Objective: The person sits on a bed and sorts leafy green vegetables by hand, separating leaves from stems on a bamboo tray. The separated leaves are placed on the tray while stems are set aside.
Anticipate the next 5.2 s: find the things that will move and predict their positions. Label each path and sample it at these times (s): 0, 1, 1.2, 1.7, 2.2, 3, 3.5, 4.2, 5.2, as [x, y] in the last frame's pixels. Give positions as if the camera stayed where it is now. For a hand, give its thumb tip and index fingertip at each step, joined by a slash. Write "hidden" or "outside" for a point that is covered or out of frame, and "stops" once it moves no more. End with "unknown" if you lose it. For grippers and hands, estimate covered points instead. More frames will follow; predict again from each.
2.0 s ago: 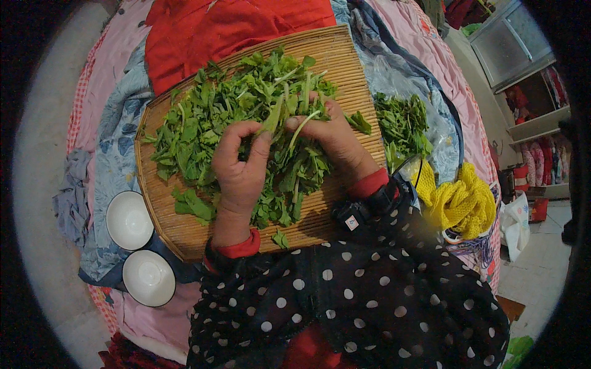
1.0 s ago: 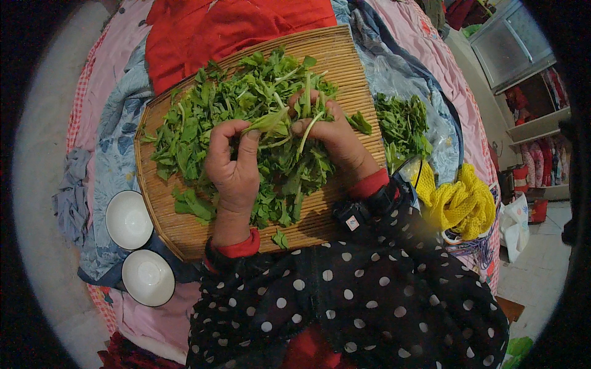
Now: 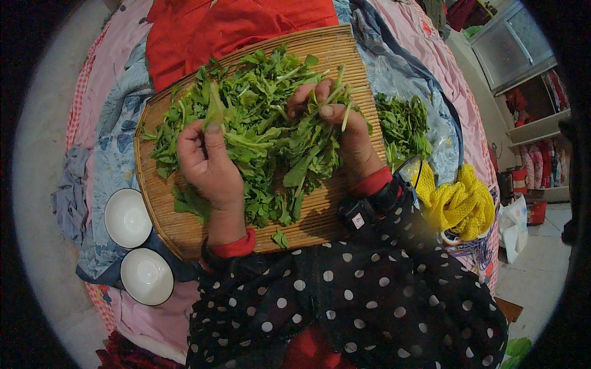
bunch of leafy green stems: [320, 135] [322, 134] [320, 132] [301, 143] [298, 148] [293, 148] [291, 147] [312, 138] [325, 136]
left hand: [211, 125]/[204, 121] [268, 132]/[262, 126] [247, 127]/[246, 124] [270, 132]/[264, 124] [272, 135]/[261, 127] [260, 129]/[253, 121] [251, 128]/[239, 120] [260, 130]/[251, 123] [281, 149]/[275, 128]
right hand: [326, 110]/[319, 95] [333, 95]/[324, 93] [334, 95]/[325, 89] [282, 140]/[278, 120] [279, 144]/[280, 135] [276, 155]/[271, 128] [272, 154]/[268, 133] [317, 106]/[311, 99] [342, 108]/[328, 93]

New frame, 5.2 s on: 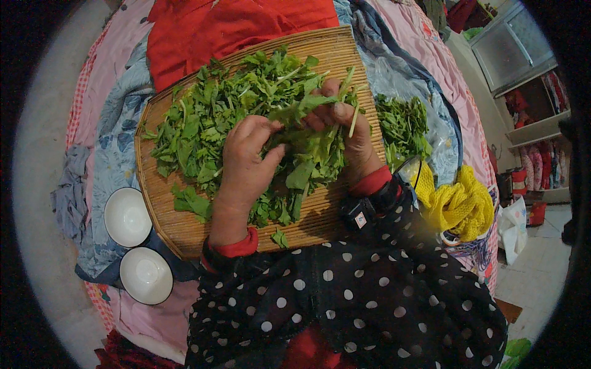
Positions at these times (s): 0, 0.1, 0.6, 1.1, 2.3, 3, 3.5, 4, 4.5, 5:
bunch of leafy green stems: [325, 137] [326, 136] [325, 136] [330, 138] [328, 140] [322, 141] [306, 143] [311, 141] [313, 140] [308, 142]
left hand: [282, 149]/[275, 128] [278, 146]/[270, 123] [261, 138]/[258, 125] [268, 143]/[268, 123] [245, 126]/[237, 118] [251, 131]/[243, 126] [272, 140]/[267, 132] [263, 137]/[258, 128] stops
right hand: [343, 108]/[328, 94] [349, 106]/[335, 94] [338, 107]/[327, 93] [358, 100]/[342, 93] [336, 111]/[324, 110] [321, 119]/[309, 116] [287, 134]/[285, 114] [299, 119]/[293, 109] [300, 115]/[294, 101] [295, 133]/[285, 114]

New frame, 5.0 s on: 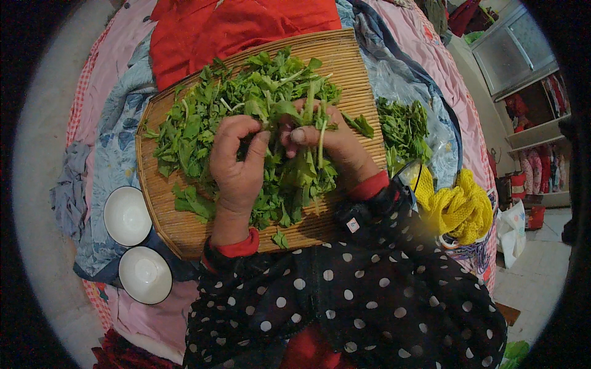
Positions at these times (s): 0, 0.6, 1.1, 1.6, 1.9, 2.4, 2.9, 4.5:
left hand: [266, 134]/[258, 126] [278, 143]/[272, 132] [276, 137]/[271, 118] [271, 133]/[268, 128] [271, 135]/[268, 128] [267, 137]/[264, 127] [270, 138]/[266, 124] [272, 139]/[267, 131]
right hand: [298, 135]/[288, 116] [288, 138]/[286, 117] [290, 135]/[288, 119] [293, 136]/[289, 120] [303, 130]/[297, 115] [309, 126]/[301, 112] [327, 116]/[314, 105] [292, 133]/[289, 113]

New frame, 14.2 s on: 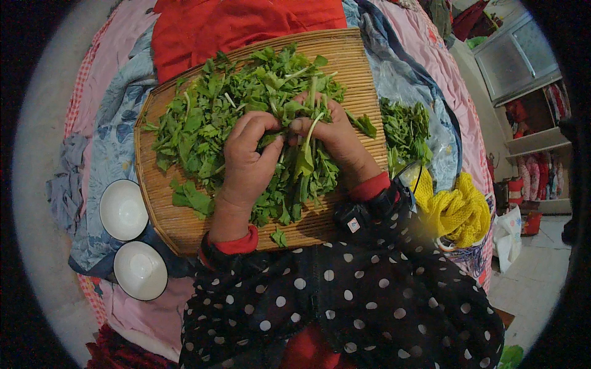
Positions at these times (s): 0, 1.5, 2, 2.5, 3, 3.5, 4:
bunch of leafy green stems: [306, 139] [404, 121] [405, 125] [411, 133] stops
leafy green sprig: hidden [254, 113] [255, 122] [259, 114] [263, 115] [260, 127] [280, 121]
left hand: [277, 138]/[274, 127] [251, 134]/[248, 125] [253, 132]/[252, 123] [253, 130]/[248, 121] [255, 129]/[248, 120] [271, 126]/[263, 115] [262, 129]/[261, 120]
right hand: [295, 124]/[295, 104] [409, 98]/[414, 101] [407, 99]/[417, 96] [282, 95]/[282, 84] [280, 114]/[278, 105] [279, 120]/[276, 113] [295, 111]/[289, 104]

